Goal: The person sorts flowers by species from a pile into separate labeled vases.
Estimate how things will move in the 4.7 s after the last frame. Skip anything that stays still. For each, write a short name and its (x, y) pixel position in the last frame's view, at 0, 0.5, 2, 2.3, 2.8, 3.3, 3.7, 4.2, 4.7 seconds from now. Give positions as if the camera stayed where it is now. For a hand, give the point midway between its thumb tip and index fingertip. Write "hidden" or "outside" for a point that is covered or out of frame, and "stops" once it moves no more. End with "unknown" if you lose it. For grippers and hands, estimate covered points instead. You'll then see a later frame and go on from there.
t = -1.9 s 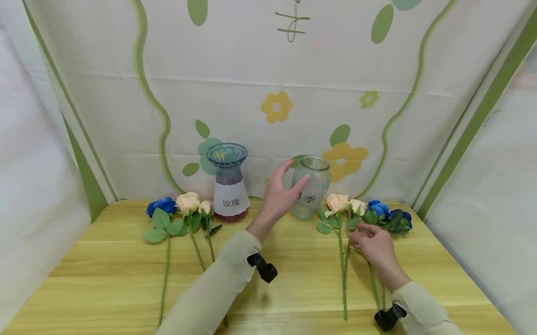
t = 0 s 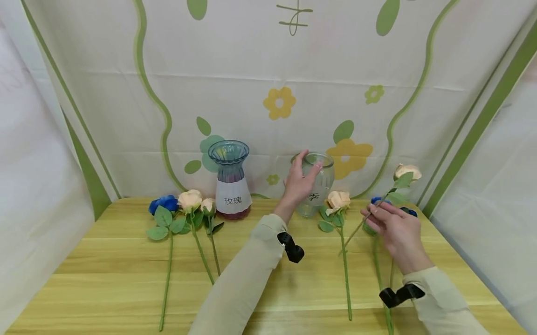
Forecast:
small peach rose: (386, 196) (409, 177) (389, 156) (379, 152) (360, 146) (352, 141) (333, 153) (329, 151) (329, 151)
right hand: (375, 203) (395, 180) (371, 154) (359, 149) (343, 150) (337, 152) (335, 155) (350, 168) (364, 190)

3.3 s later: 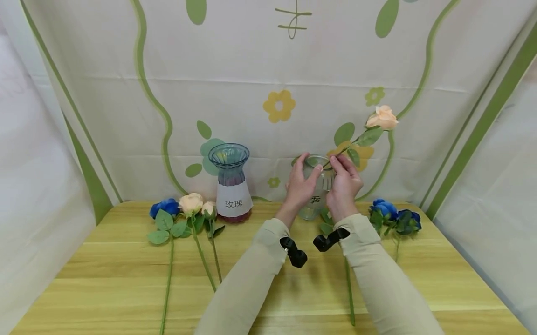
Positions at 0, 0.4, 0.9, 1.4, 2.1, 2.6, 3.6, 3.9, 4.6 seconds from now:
small peach rose: (352, 143) (333, 156) (330, 153) stops
large peach rose: (330, 225) (330, 225) (330, 225) (330, 225) (330, 225) (330, 225) (328, 236) (332, 233) (356, 204)
right hand: (337, 154) (335, 157) (351, 170) (365, 192) (354, 233) (351, 242) (348, 248) (348, 242) (362, 209)

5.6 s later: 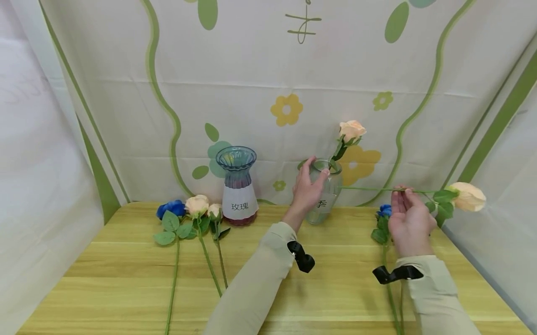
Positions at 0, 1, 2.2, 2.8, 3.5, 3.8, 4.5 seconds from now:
large peach rose: (420, 192) (417, 173) (392, 158) (378, 148) (360, 147) (349, 159) (348, 155)
right hand: (413, 188) (403, 170) (370, 158) (358, 157) (346, 161) (347, 169) (349, 184)

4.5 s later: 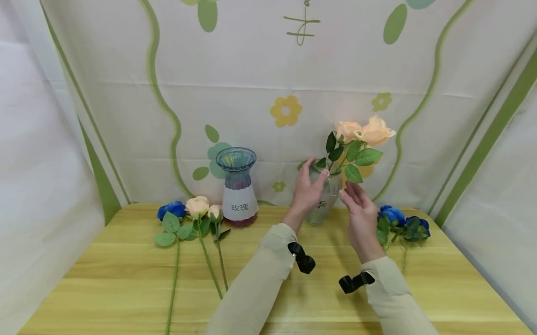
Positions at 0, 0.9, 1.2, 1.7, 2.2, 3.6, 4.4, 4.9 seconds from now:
small peach rose: (218, 240) (218, 240) (218, 240) (218, 240) (218, 240) (219, 240) (215, 232) (211, 215)
left hand: (322, 162) (321, 163) (316, 165) (299, 174) (273, 192) (218, 244) (215, 234) (212, 217)

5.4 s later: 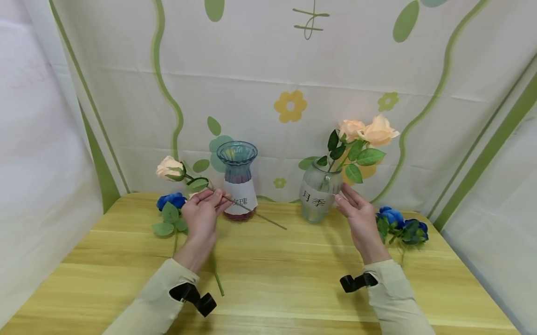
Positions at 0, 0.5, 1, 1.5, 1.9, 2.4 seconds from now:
small peach rose: (210, 188) (221, 173) (238, 159) (255, 150) (268, 148) (279, 146)
left hand: (216, 191) (228, 174) (244, 158) (260, 150) (273, 149) (286, 147)

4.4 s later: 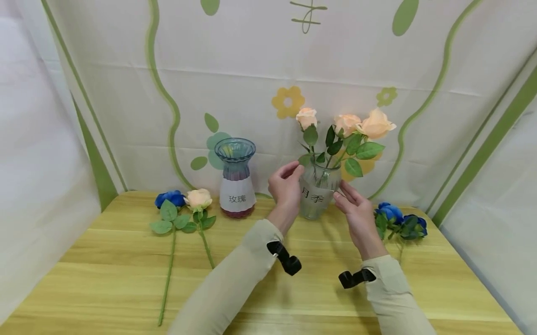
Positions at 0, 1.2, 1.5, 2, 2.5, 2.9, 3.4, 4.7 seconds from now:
large peach rose: (201, 230) (201, 230) (201, 230) (201, 230) (203, 236) (209, 231) (208, 208) (222, 168)
left hand: (301, 164) (220, 205) (205, 215) (201, 229) (202, 234) (208, 226) (209, 210) (221, 167)

